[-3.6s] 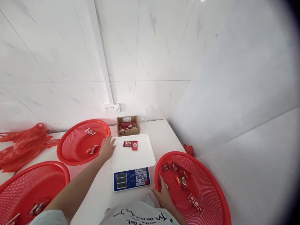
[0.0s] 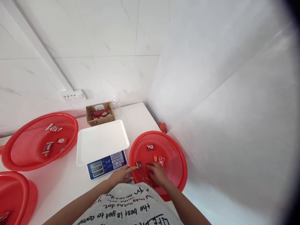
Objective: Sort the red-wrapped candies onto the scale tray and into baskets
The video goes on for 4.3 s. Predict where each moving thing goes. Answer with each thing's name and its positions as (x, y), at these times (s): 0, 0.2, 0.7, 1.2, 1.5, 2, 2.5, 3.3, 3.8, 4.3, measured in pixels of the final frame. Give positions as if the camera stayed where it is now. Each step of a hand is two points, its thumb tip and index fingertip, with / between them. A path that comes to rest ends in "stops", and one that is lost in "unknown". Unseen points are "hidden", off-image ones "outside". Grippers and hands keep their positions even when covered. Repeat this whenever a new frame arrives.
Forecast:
red candy with white label: hidden hidden hidden (139, 171) (136, 177) (127, 179) (100, 139) stops
red candy with white label: hidden hidden hidden (144, 165) (141, 167) (146, 170) (142, 183) (109, 184) (102, 152) (101, 149)
red and black candy: hidden hidden hidden hidden hidden hidden hidden (110, 214) (123, 193) (134, 169)
left hand: (132, 179)/(137, 168) (133, 178)/(137, 167) (133, 177)/(137, 167) (138, 175)/(140, 166) (134, 192)/(136, 170) (122, 192)/(128, 175) (101, 151)/(96, 143) (108, 190)/(110, 186) (99, 153)/(101, 150) (114, 160)/(115, 159)
right hand: (151, 171)/(147, 167) (158, 169)/(161, 160) (146, 170)/(146, 169) (144, 163)/(145, 163) (141, 167)/(142, 165) (144, 169)/(147, 170) (140, 182)/(143, 181) (109, 206)/(115, 194) (122, 187)/(125, 179) (130, 171)/(132, 162)

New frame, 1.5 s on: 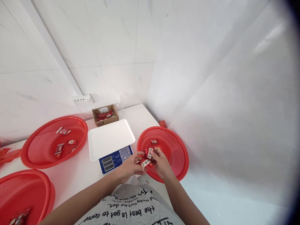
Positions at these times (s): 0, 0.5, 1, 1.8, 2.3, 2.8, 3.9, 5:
red candy with white label: (145, 162) (138, 165) (108, 137) stops
red candy with white label: (150, 153) (153, 156) (151, 166) (122, 172) (112, 148) (111, 145) stops
red and black candy: hidden hidden hidden (131, 188) (138, 173) (143, 156) (133, 158) (104, 145)
left hand: (147, 169)/(146, 155) (137, 170)/(139, 159) (113, 145)/(106, 139) (123, 174)/(124, 172) (110, 147)/(111, 145) (125, 150)/(125, 151) (130, 149)/(128, 153) (102, 147)/(102, 139)
right hand: (150, 150)/(150, 150) (152, 153)/(155, 154) (150, 162)/(152, 163) (127, 183)/(130, 177) (135, 169)/(137, 165) (141, 157)/(141, 152) (148, 158)/(142, 154) (159, 167)/(158, 165)

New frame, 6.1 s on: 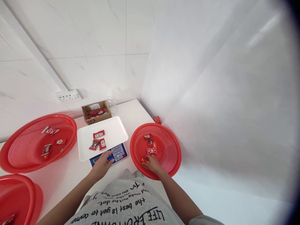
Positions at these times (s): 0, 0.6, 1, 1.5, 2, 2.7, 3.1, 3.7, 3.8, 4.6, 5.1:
small red and orange candy: (144, 161) (154, 147) (139, 152) (117, 147) (106, 134) stops
red candy with white pattern: (151, 151) (151, 151) (151, 151) (151, 151) (151, 151) (151, 151) (151, 151) (151, 151) (151, 151) (151, 151) (155, 143)
red packets with gold motifs: hidden hidden (141, 153) (137, 160) (126, 164) (113, 163) (111, 160) (111, 155) (115, 158) (153, 162) (153, 162)
small red and orange candy: (155, 166) (155, 166) (155, 166) (155, 166) (155, 166) (153, 163) (156, 150) hidden hidden hidden hidden
left hand: (113, 158)/(114, 153) (120, 161)/(121, 156) (132, 160)/(130, 156) (116, 144)/(116, 144) (119, 166)/(122, 159) (105, 163)/(107, 162) (104, 161)/(106, 159) (101, 154)/(104, 151) (105, 156)/(107, 156) (112, 163)/(112, 164) (118, 160)/(117, 162)
right hand: (144, 162)/(145, 158) (153, 149)/(153, 147) (138, 153)/(138, 150) (130, 159)/(130, 155) (120, 163)/(122, 156) (151, 163)/(151, 164) (156, 150)/(156, 147) (141, 144)/(142, 138) (127, 151)/(127, 140) (156, 152)/(155, 149) (155, 147)/(155, 144)

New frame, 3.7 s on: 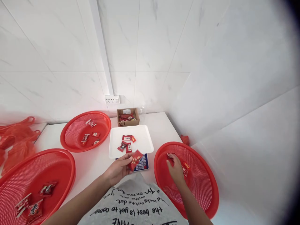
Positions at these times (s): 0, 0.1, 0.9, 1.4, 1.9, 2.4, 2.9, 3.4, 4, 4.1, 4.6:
red candy with white emblem: (170, 156) (170, 156) (170, 156) (170, 156) (170, 156) (170, 156) (171, 156) (156, 158) (134, 146) (134, 146) (136, 143)
red candy with white pattern: (185, 170) (185, 170) (185, 170) (181, 164) (181, 161) (173, 169) hidden hidden (174, 170) stops
red packets with gold motifs: (135, 160) (138, 165) (181, 185) stops
left hand: (135, 157)/(136, 155) (137, 160)/(137, 160) (141, 170)/(138, 170) (147, 170)/(143, 170) (151, 168)/(147, 169) (152, 169)/(148, 171) (148, 169)/(144, 170) (146, 170)/(143, 171) (131, 153)/(128, 142) (133, 149)/(130, 138) (137, 146)/(138, 136)
right hand: (167, 161)/(169, 153) (155, 163)/(156, 151) (182, 175)/(181, 172) (181, 169)/(181, 165) (182, 164)/(183, 158) (178, 167)/(173, 162) (171, 158)/(168, 154) (159, 154)/(157, 152) (161, 175)/(161, 167) (163, 183)/(164, 174) (163, 191)/(165, 182)

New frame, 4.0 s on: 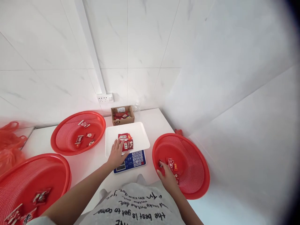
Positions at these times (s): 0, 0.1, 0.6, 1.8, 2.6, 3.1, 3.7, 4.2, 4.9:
red candy with white pattern: (171, 164) (171, 164) (171, 164) hidden hidden hidden (178, 165) (142, 177) (136, 199)
left hand: (127, 151)/(125, 140) (130, 147)/(126, 136) (133, 144)/(134, 134) (129, 165)/(129, 153) (134, 167)/(134, 156) (131, 171)/(132, 160) (130, 175)/(131, 163) (141, 175)/(140, 179) (139, 196)/(133, 198)
right hand: (158, 170)/(158, 162) (160, 177)/(161, 168) (161, 185)/(163, 175) (167, 153)/(171, 148) (177, 159)/(175, 158) unknown

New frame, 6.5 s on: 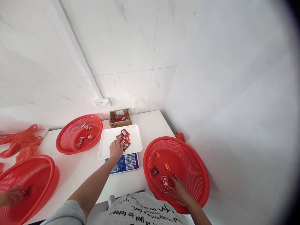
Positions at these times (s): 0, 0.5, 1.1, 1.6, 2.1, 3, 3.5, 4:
red candy with white label: (121, 143) (117, 143) (87, 199) outside (68, 210) (141, 156) (145, 154) (119, 163)
left hand: (122, 143)/(121, 139) (121, 144)/(118, 143) (89, 193)/(93, 182) outside (64, 213)/(73, 213) (138, 154)/(138, 164) (137, 153)/(141, 164) (113, 160)/(120, 172)

